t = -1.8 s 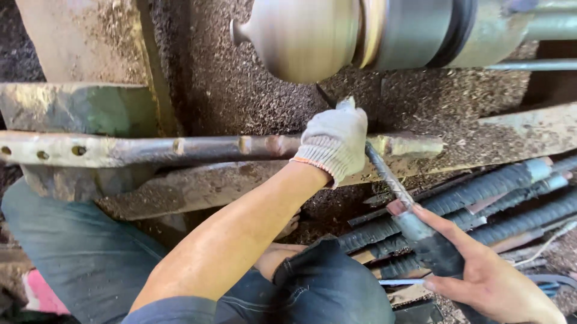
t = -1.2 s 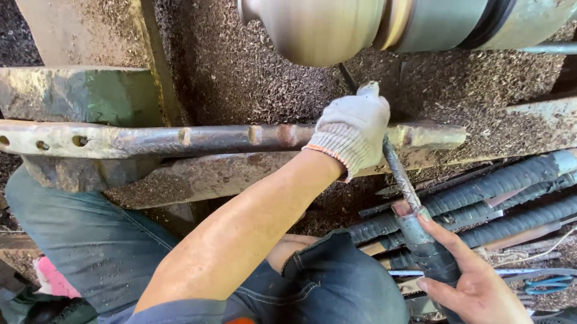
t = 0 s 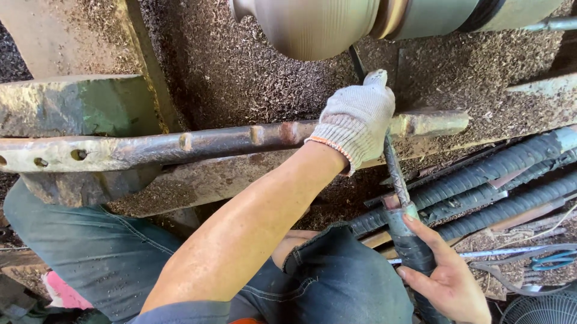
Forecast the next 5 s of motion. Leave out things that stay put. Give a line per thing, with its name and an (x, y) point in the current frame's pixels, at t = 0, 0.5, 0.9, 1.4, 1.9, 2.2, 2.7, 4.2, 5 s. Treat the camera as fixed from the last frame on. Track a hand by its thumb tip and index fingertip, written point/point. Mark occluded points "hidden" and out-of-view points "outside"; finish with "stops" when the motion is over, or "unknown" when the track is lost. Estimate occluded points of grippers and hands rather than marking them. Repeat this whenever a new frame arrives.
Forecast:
long turning chisel with black-wrapped handle: (399, 186) (392, 188) (404, 186) (422, 170) (415, 175) (406, 183) (427, 188) (403, 184) (421, 183)
left hand: (373, 125)/(370, 81) (377, 102)/(368, 94) (372, 133)/(370, 115) (382, 130)/(373, 117) (380, 130)/(376, 116) (375, 132)/(384, 100) (377, 130)/(375, 123) (375, 137)/(374, 120) (380, 134)/(375, 122)
right hand: (401, 272)/(406, 221) (393, 272)/(398, 222) (412, 272)/(409, 218) (451, 256)/(434, 204) (427, 261)/(419, 209) (408, 265)/(412, 211) (442, 280)/(436, 221) (408, 276)/(411, 224) (440, 278)/(434, 223)

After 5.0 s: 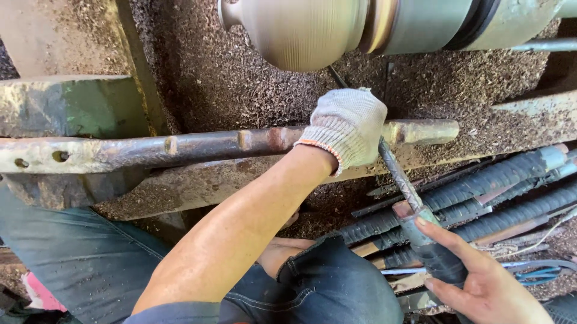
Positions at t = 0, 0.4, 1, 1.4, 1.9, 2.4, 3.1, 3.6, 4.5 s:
long turning chisel with black-wrapped handle: (408, 193) (398, 193) (387, 191) (398, 189) (411, 189) (382, 199) (395, 186) (394, 185) (392, 207)
left hand: (367, 143)/(362, 131) (365, 144)/(362, 131) (361, 149)/(358, 132) (364, 141)/(363, 131) (366, 141)/(361, 133) (359, 144)/(356, 131) (362, 138)/(356, 130) (360, 140)/(356, 134) (351, 133)/(369, 105)
right hand: (430, 288)/(422, 231) (408, 285)/(405, 232) (396, 286)/(394, 233) (413, 283)/(407, 228) (434, 286)/(422, 229) (381, 280)/(381, 229) (413, 277)/(405, 227) (409, 278)/(399, 225) (421, 306)/(426, 244)

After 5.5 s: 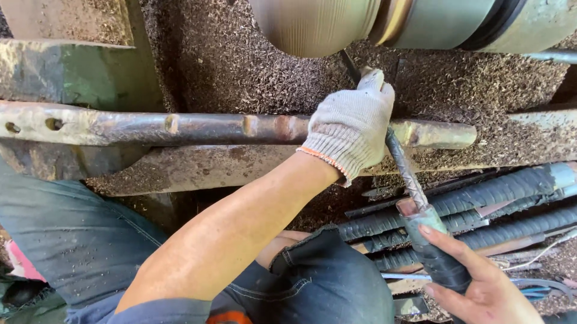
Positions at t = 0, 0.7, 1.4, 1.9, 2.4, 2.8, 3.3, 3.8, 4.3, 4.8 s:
long turning chisel with black-wrapped handle: (412, 186) (398, 195) (353, 207) (354, 204) (350, 204) (347, 201) (351, 206) (347, 204) (345, 202) (344, 201)
left hand: (377, 137)/(377, 105) (369, 134)/(382, 104) (350, 144)/(367, 129) (353, 157)/(364, 136) (352, 157)/(363, 140) (353, 155)/(365, 139) (354, 156)/(367, 137) (352, 154)/(366, 138) (344, 153)/(357, 136) (350, 150)/(361, 137)
right hand: (428, 292)/(420, 233) (397, 290)/(406, 230) (331, 315)/(347, 248) (327, 307)/(344, 238) (319, 309)/(334, 243) (310, 305)/(325, 242) (321, 308)/(333, 239) (312, 302)/(325, 240) (315, 301)/(324, 237) (309, 300)/(321, 240)

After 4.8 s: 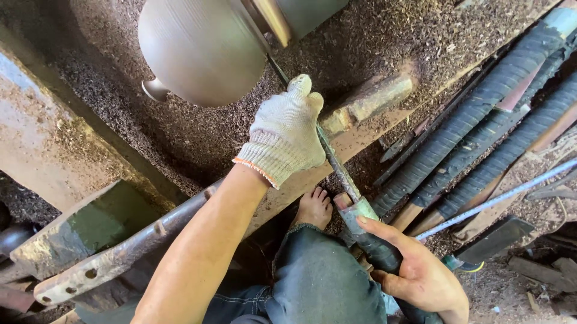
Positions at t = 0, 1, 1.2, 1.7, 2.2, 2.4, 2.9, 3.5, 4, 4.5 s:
right hand: (382, 285)/(360, 224) (396, 288)/(368, 223) (396, 288)/(366, 223) (393, 285)/(368, 225) (392, 286)/(369, 223) (386, 285)/(363, 223) (380, 278)/(359, 219) (388, 276)/(364, 218) (380, 273)/(362, 218) (387, 274)/(368, 219)

